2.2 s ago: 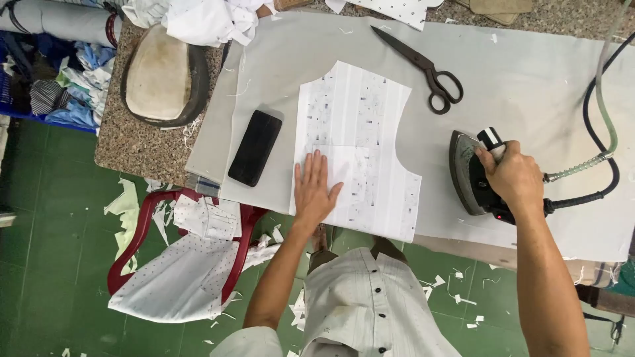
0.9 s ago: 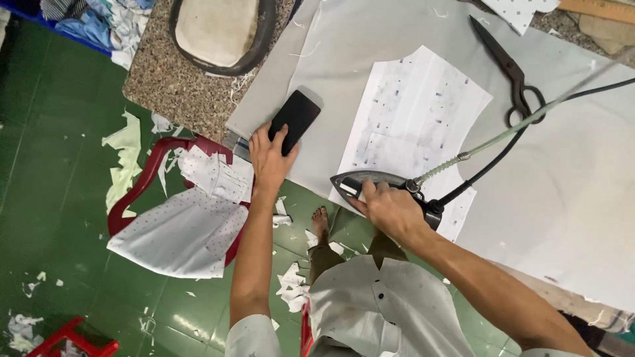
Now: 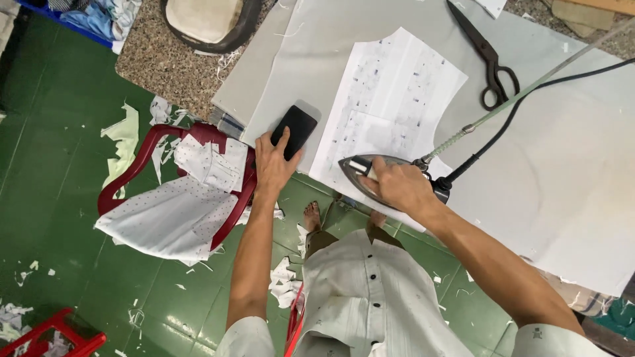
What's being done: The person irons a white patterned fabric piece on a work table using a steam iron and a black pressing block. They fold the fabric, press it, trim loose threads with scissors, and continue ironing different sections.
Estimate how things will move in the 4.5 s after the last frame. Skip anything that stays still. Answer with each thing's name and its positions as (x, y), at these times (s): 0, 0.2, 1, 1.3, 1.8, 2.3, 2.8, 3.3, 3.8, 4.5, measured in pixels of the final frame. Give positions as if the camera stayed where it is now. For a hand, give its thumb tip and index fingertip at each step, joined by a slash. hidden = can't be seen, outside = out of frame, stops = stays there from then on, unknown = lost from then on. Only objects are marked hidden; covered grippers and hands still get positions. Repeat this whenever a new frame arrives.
steam iron: (389, 178) (408, 169) (475, 191) (473, 189) (409, 165) (349, 118) (347, 104) (407, 142) (411, 142) (434, 171)
black pressing block: (292, 134) (334, 159) (377, 174) (356, 171) (292, 166) (324, 168) (326, 164) (350, 106) (351, 102) (365, 116)
left hand: (300, 149)/(288, 128) (339, 177)/(337, 152) (384, 192)/(394, 172) (361, 189)/(372, 169) (304, 180)/(294, 158) (336, 182)/(331, 163) (339, 181)/(332, 159) (357, 119)/(353, 100) (352, 111)/(354, 94) (366, 136)/(377, 114)
right hand: (363, 182)/(379, 171) (393, 154)/(412, 153) (475, 166)/(496, 171) (477, 168)/(496, 167) (397, 160)/(411, 139) (324, 119)/(342, 107) (323, 99)/(339, 89) (394, 122)/(416, 131) (403, 122)/(420, 132) (426, 152)/(443, 161)

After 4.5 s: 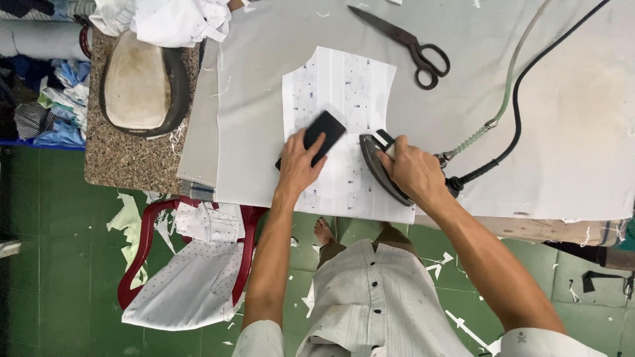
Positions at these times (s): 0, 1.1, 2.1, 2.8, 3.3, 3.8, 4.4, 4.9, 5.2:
steam iron: (395, 169) (493, 153) (382, 162) (366, 194) (384, 183) (478, 156) (479, 128) (438, 150) (438, 150)
black pressing block: (315, 140) (340, 139) (269, 164) (267, 176) (280, 186) (334, 176) (239, 137) stops
white patterned shirt front panel with pocket: (345, 129) (345, 129) (345, 129) (345, 129) (345, 129) (345, 129) (345, 129) (334, 162) (282, 257)
left hand: (325, 155)/(325, 133) (334, 156)/(350, 129) (277, 179)/(271, 152) (277, 192)/(267, 167) (286, 202)/(282, 178) (336, 190)/(344, 170) (253, 188)/(223, 197) (291, 252)/(285, 267) (226, 345)/(225, 352)
right hand: (380, 155)/(400, 155) (495, 123)/(516, 132) (369, 154)/(386, 138) (354, 187)/(374, 188) (373, 172)/(393, 170) (476, 126)/(500, 136) (477, 93)/(502, 70) (289, 241)/(255, 221) (260, 255)/(256, 248)

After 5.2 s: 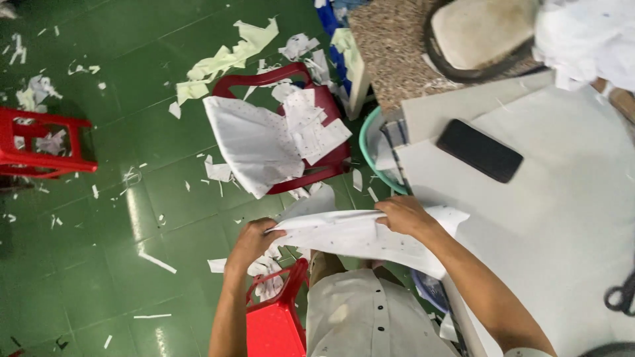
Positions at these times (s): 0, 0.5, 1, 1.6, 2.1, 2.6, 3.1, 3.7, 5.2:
steam iron: (610, 351) hidden hidden outside outside outside stops
black pressing block: (479, 151) (479, 151) (479, 151) (501, 166) (522, 189) (607, 169) (607, 169) (607, 169) (617, 175)
white patterned shirt front panel with pocket: (362, 233) (267, 207) (248, 138) (297, 144) stops
large white patterned shirt back panel: hidden hidden hidden outside outside outside outside (573, 275) (509, 260)
large black scissors: (623, 293) (623, 293) (623, 293) (623, 293) (623, 293) outside outside stops
left hand: (286, 233)/(276, 234) (186, 201)/(184, 198) (257, 158)/(236, 144) (502, 200)/(510, 170) (535, 230)/(547, 194) (565, 42)/outside (590, 99)/(574, 118) (519, 299)/(523, 298) (592, 217)/(617, 199)
right hand: (378, 222)/(376, 213) (297, 176)/(303, 173) (320, 164)/(323, 146) outside outside outside (611, 273)/(629, 269) outside (512, 323)/(522, 314)

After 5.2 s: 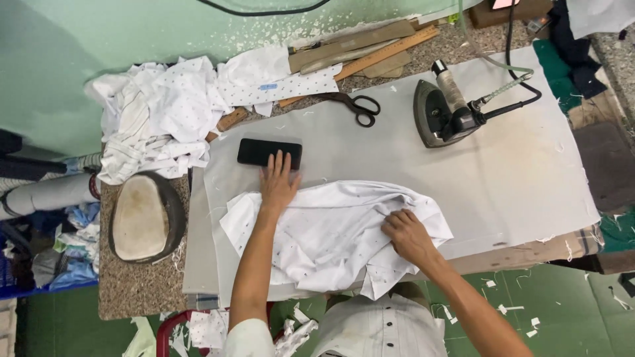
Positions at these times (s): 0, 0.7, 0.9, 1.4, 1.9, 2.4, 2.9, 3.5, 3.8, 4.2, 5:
steam iron: (444, 111) (444, 111) (444, 111) (444, 111) (444, 111) (444, 113) (503, 155) (510, 156) stops
black pressing block: (270, 154) (262, 135) stops
large white patterned shirt back panel: (332, 236) (323, 204) (284, 163) (317, 179) (322, 208) (328, 208) (328, 208) (312, 214) (319, 212) (318, 217) (330, 216)
left hand: (299, 175)/(289, 155) (246, 214)/(248, 205) (122, 148)/(110, 148) (211, 289)/(207, 281) (262, 281)/(257, 265) (288, 241)/(274, 224) (287, 241)/(272, 225) (247, 253)/(230, 239) (252, 255)/(234, 241) (253, 257)/(234, 242) (239, 250)/(236, 242)
right hand: (394, 238)/(385, 229) (394, 222)/(390, 214) (439, 121)/(434, 117) (448, 239)/(423, 229) (427, 230)/(426, 218) (448, 121)/(452, 103) (514, 171)/(520, 155) (402, 220)/(425, 202) (441, 254)/(453, 256) (407, 217)/(429, 197) (429, 218)/(432, 215)

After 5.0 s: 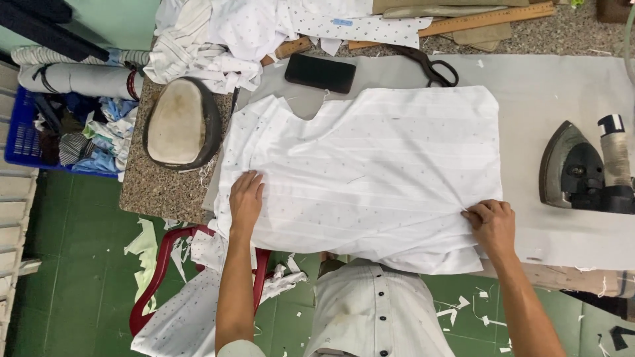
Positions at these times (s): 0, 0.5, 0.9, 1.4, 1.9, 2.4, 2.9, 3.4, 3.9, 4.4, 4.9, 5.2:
large white patterned shirt back panel: (362, 178) (350, 207) (380, 152) (369, 88) (335, 178) (332, 195) (335, 194) (334, 195) (340, 184) (365, 193) (349, 200) (352, 198)
left hand: (263, 184)/(262, 175) (260, 189)/(264, 182) (211, 97)/(214, 95) (209, 142)/(210, 132) (213, 207)/(215, 203) (259, 196)/(250, 184) (313, 196)/(303, 174) (289, 159)/(282, 156) (286, 180)/(277, 164) (292, 234)/(280, 199) (227, 227)/(237, 213) (295, 202)/(290, 195)
right hand: (465, 211)/(469, 208) (576, 251)/(565, 248) (584, 109)/(563, 112) (522, 172)/(524, 173) (443, 258)/(439, 250) (441, 223)/(449, 209) (424, 263)/(444, 237) (453, 187)/(459, 183) (450, 243)/(484, 241) (505, 244)/(516, 248) (467, 269)/(482, 258) (426, 223)/(446, 206)

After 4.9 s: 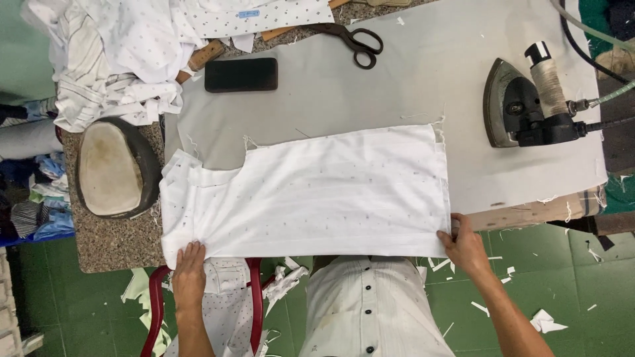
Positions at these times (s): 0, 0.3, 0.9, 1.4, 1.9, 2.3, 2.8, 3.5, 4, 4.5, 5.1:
steam iron: (524, 105) (524, 105) (524, 105) (524, 105) (524, 105) (524, 105) (524, 105) (524, 105) (520, 105) (512, 118) (310, 201)
large white patterned shirt back panel: (313, 196) (313, 196) (310, 203) (311, 206) (312, 207) (312, 209) (308, 256) (307, 212) (304, 207) stops
left hand: (197, 261)/(202, 244) (257, 217)/(249, 211) (288, 235)/(278, 227) (262, 172)/(250, 168) (245, 202)/(243, 203) (264, 164)/(253, 160) (234, 245)/(232, 243) (325, 193)/(312, 171) (354, 191)/(331, 170) (348, 187)/(331, 167) (250, 204)/(233, 191)
right hand: (441, 233)/(453, 217) (389, 202)/(403, 180) (382, 232)/(387, 213) (402, 152)/(403, 146) (416, 234)/(415, 222) (440, 169)/(450, 147) (460, 246)/(464, 249) (349, 219)/(345, 197) (538, 133)/(542, 109) (502, 98)/(511, 88) (269, 217)/(271, 197)

